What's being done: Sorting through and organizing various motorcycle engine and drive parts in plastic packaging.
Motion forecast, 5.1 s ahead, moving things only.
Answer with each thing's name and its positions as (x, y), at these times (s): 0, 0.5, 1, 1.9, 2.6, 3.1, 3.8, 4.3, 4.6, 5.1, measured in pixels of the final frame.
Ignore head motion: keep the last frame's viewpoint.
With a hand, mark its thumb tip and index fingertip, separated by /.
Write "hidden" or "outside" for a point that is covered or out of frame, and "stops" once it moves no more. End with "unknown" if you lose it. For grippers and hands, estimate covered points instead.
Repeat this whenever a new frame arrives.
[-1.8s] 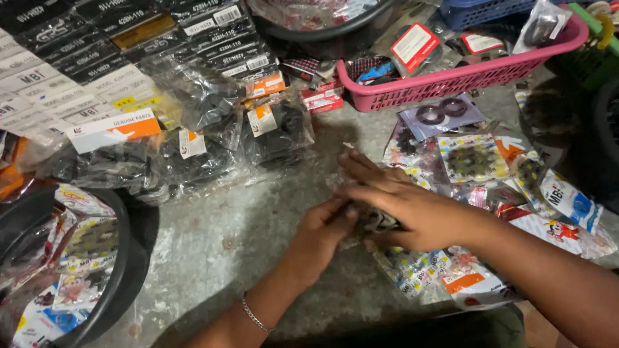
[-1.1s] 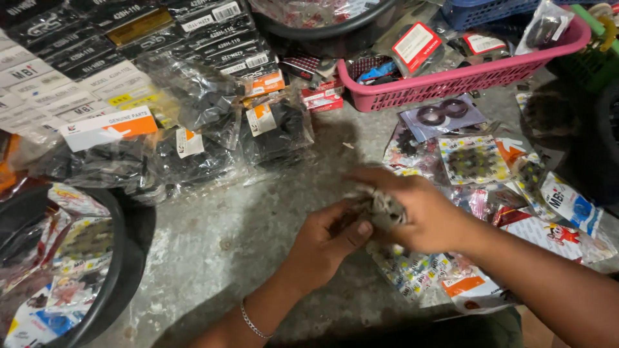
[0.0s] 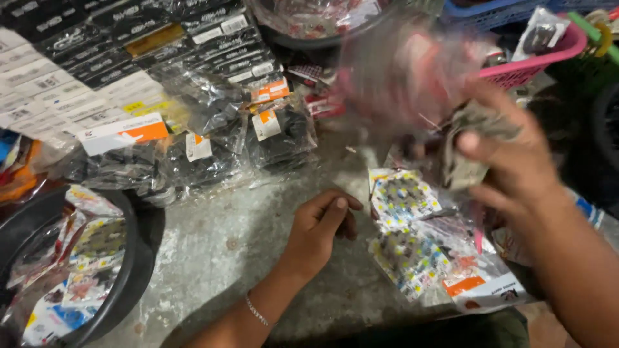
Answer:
grey-beige wiping rag: (474, 145) (527, 110) (460, 145) (450, 152) (518, 119) (517, 112) (519, 120) (520, 125) (498, 149) (493, 152)
clear red-printed sprocket bag: (406, 77) (318, 22) hidden hidden hidden hidden hidden hidden hidden hidden
yellow-dotted sprocket packet: (474, 159) (474, 159) hidden hidden (483, 128) (460, 142) (410, 173) (410, 173) (410, 173) hidden
dotted sprocket packet with blue MBI header: (550, 190) (550, 190) (550, 190) (550, 190) (550, 190) (550, 190) (516, 151) (495, 127) (456, 148) (443, 196)
left hand: (343, 202)/(358, 210) (348, 208)/(363, 217) (353, 211)/(365, 218) (353, 210)/(366, 220) (352, 212)/(368, 221) (354, 212)/(368, 223) (354, 215)/(366, 224) (349, 214)/(363, 221) (354, 213)/(368, 223) (350, 213)/(364, 220)
right hand: (466, 146)/(460, 87) (520, 95)/(529, 64) (451, 166)/(438, 140) (458, 177)/(433, 134) (512, 132)/(504, 109) (484, 125)/(481, 109) (483, 188)/(475, 142) (517, 146)/(499, 117) (472, 146)/(458, 111) (498, 217)/(469, 149)

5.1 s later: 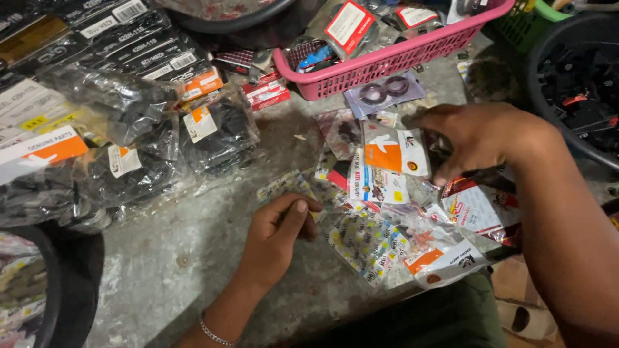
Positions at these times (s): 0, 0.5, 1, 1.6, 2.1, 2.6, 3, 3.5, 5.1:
grey-beige wiping rag: (437, 125) (434, 128) (450, 138) (397, 128) (314, 225) (329, 189) (342, 159) (359, 149) (400, 114)
clear red-printed sprocket bag: hidden hidden (405, 153) (347, 198) (314, 216) (331, 212) (345, 208) (336, 193) outside
orange and white parts packet: (395, 151) (391, 143) (361, 138) stops
left hand: (304, 206)/(320, 210) (304, 207)/(320, 212) (322, 226)/(326, 202) (326, 220)/(335, 199) (300, 199)/(327, 194) (311, 203)/(328, 202) (319, 208)/(328, 192) (310, 204)/(317, 181) (308, 215)/(321, 217)
right hand: (449, 188)/(416, 124) (446, 154)/(422, 116) (427, 148)/(421, 118) (404, 94)/(389, 74) (325, 251)/(277, 197) (302, 223)/(290, 192) (314, 177)/(317, 151) (337, 172)/(325, 145) (382, 104)/(385, 79)

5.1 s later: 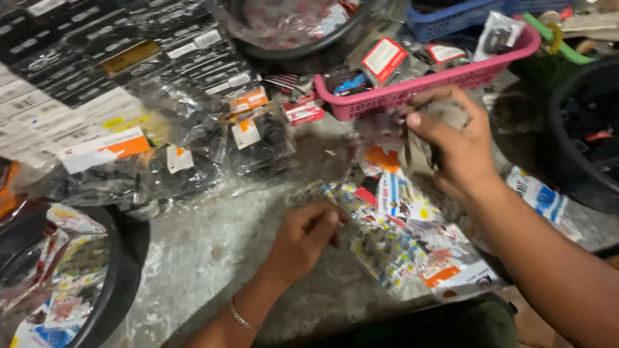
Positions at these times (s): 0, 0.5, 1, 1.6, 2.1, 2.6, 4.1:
grey-beige wiping rag: (432, 135) (477, 98) (502, 89) (424, 145) (399, 166) (455, 113) (414, 176)
orange and white parts packet: (381, 157) (381, 157) (381, 157) (412, 160) (406, 228) stops
right hand: (416, 125)/(421, 101) (450, 94)/(462, 76) (470, 98)/(481, 74) (426, 160)/(416, 146) (404, 180)/(388, 152) (454, 127)/(448, 102) (405, 193)/(381, 174)

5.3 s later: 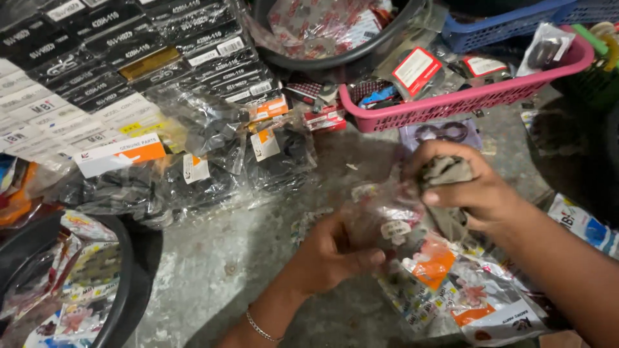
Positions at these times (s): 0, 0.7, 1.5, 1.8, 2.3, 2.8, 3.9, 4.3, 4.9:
grey-beige wiping rag: (447, 191) (451, 154) (374, 231) (380, 227) (413, 211) (472, 288) (486, 119) (465, 143) (430, 182)
clear red-printed sprocket bag with white sticker: (389, 220) (385, 207) (355, 216) (358, 221) (368, 208) hidden (341, 12) stops
oil seal packet with dark checkered back: (440, 134) (440, 134) (440, 134) (440, 134) (440, 134) (440, 134) (440, 134) (423, 137) (376, 194)
left hand: (377, 259)/(379, 215) (369, 229)/(374, 207) (355, 220)/(370, 215) (369, 233)/(378, 220) (355, 220)/(369, 221) (333, 201)/(361, 219) (353, 219)/(365, 231) (354, 221)/(365, 232) (369, 238)/(373, 197)
right hand: (434, 201)/(417, 177) (477, 130)/(441, 98) (368, 252)/(344, 195) (383, 239)/(350, 199) (398, 224)/(381, 197) (485, 318)/(464, 311) (488, 140)/(472, 116) (452, 159)/(438, 128) (425, 209)/(397, 182)

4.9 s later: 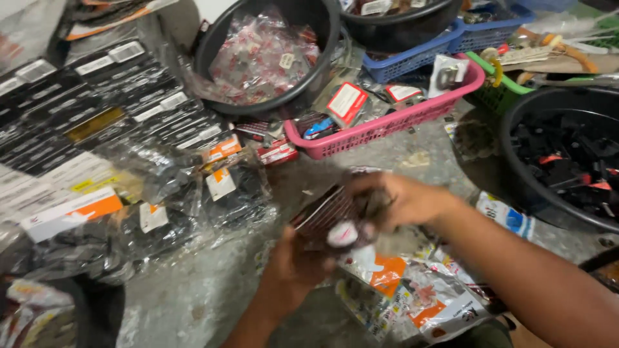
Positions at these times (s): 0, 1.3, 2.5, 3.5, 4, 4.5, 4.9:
grey-beige wiping rag: (375, 203) (370, 187) (391, 133) (385, 164) (382, 179) (368, 191) hidden
oil seal packet with dark checkered back: (331, 220) (321, 261) (359, 106) stops
left hand: (329, 263)/(327, 224) (319, 257)/(329, 254) (336, 266)/(346, 255) (334, 269)/(345, 260) (333, 273)/(343, 264) (334, 274)/(346, 265) (338, 277)/(351, 268)
right hand: (375, 228)/(348, 206) (372, 217)/(341, 184) (395, 147)/(378, 109) (398, 149)/(383, 114) (392, 193)/(371, 160) (381, 205)/(362, 170) (373, 162)/(357, 121)

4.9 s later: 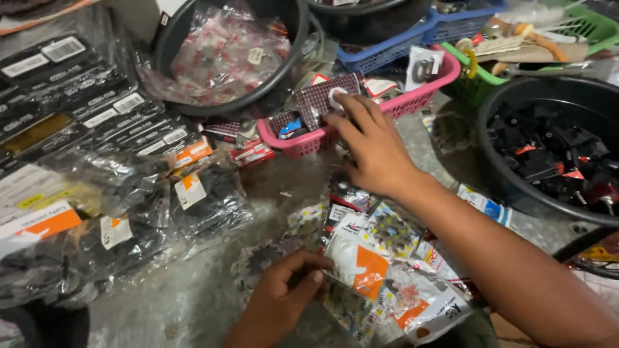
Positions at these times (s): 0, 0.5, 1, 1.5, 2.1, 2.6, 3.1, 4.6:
grey-beige wiping rag: hidden hidden hidden (360, 166) (382, 200) (356, 185) (367, 225) (308, 257)
black sprocket in red and white packet: (350, 189) (350, 189) (350, 189) (341, 187) (309, 223) (280, 235) (275, 246) (306, 219)
left hand: (317, 280)/(329, 270) (317, 277)/(327, 269) (316, 278)/(326, 269) (316, 278)/(326, 270) (297, 265)/(282, 216) (293, 253)/(295, 231) (290, 275)/(267, 212) (302, 269)/(311, 255)
right hand: (346, 160)/(326, 118) (341, 154)/(325, 123) (354, 185)/(359, 163) (362, 179)/(360, 168) (366, 200)/(356, 192) (336, 190)/(320, 165) (353, 199)/(332, 205) (316, 264)/(281, 244)

